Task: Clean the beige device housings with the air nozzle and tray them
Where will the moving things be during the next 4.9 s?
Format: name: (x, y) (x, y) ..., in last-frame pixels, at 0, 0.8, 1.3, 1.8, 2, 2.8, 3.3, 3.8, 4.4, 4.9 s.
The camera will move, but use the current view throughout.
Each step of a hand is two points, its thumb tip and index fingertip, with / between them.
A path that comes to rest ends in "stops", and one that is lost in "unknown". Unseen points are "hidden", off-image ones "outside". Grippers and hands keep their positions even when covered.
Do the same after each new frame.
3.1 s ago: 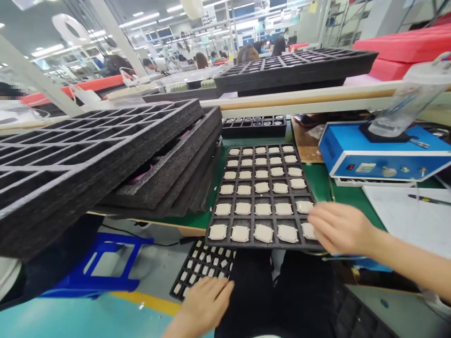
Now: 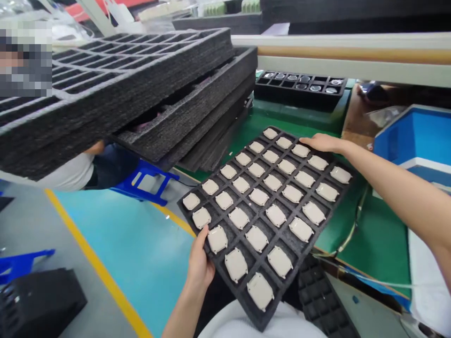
black foam tray of beige housings: (262, 211) (257, 248) outside (105, 291) (128, 249) (196, 218) (208, 216) (210, 217) (216, 211) (216, 211)
left hand: (210, 226)/(214, 220) (145, 261)/(153, 254) unknown
right hand: (298, 141)/(308, 152) (326, 164)/(331, 182) (197, 255)/(214, 261) (151, 217)/(166, 220) (155, 199)/(167, 201) (215, 214)/(220, 217) (223, 226)/(224, 231) (221, 229)/(222, 232) (218, 225)/(220, 227) (192, 234)/(194, 235)

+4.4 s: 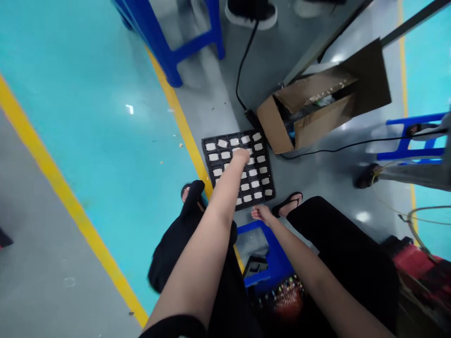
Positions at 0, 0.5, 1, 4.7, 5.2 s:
left hand: (251, 153)/(248, 149) (171, 272)/(163, 255) unknown
right hand: (253, 204)/(252, 205) (286, 296)/(286, 298) outside unknown

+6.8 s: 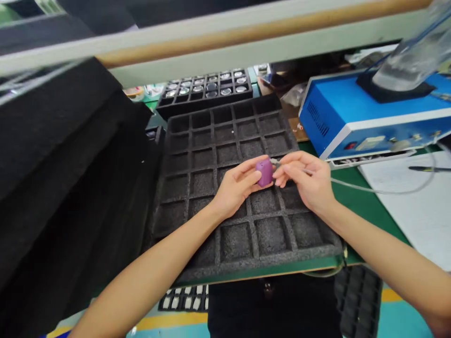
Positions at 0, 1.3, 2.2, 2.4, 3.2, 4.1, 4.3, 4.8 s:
air nozzle with clear tube: (283, 163) (262, 177) (265, 174) (287, 164) (299, 167) (297, 168) (294, 168) (293, 168)

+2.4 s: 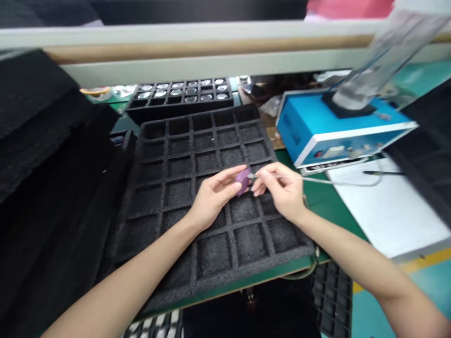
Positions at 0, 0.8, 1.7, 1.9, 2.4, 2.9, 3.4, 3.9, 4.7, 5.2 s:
air nozzle with clear tube: (259, 176) (271, 178) (269, 178) (267, 179) (266, 178) (266, 178) (266, 178) (269, 175) (272, 168) (272, 166)
right hand: (263, 171)/(259, 178) (262, 172)/(259, 180) (262, 172)/(259, 180) (261, 172)/(258, 179) (262, 172)/(258, 179) (262, 172)/(258, 178) (262, 172)/(258, 178) (268, 171)/(262, 176) (260, 168)/(254, 178) (256, 170)/(250, 182)

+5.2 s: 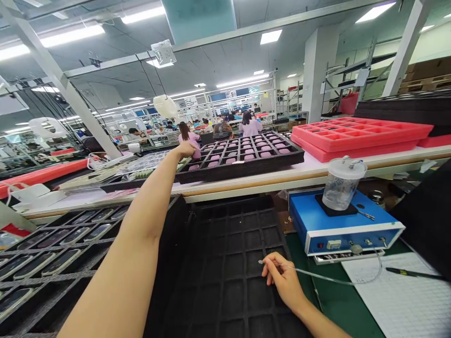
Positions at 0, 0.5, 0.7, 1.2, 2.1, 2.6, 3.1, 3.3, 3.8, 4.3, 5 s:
air nozzle with clear tube: (268, 263) (266, 265) (266, 267) (265, 269) (270, 266) (265, 273) (263, 271) (263, 271) (264, 271) (262, 273) (261, 278)
beige device housing: hidden hidden hidden (141, 229) (244, 267) (246, 271) (250, 272) (254, 279) (252, 271) (256, 275) (255, 275)
right hand: (265, 260)/(263, 268) (264, 262)/(263, 268) (265, 264)/(264, 269) (264, 267)/(264, 270) (269, 265)/(269, 271) (268, 272)/(266, 274) (265, 269)/(264, 273) (264, 268)/(264, 273) (265, 268)/(266, 273) (264, 269)/(265, 274) (261, 274)/(264, 278)

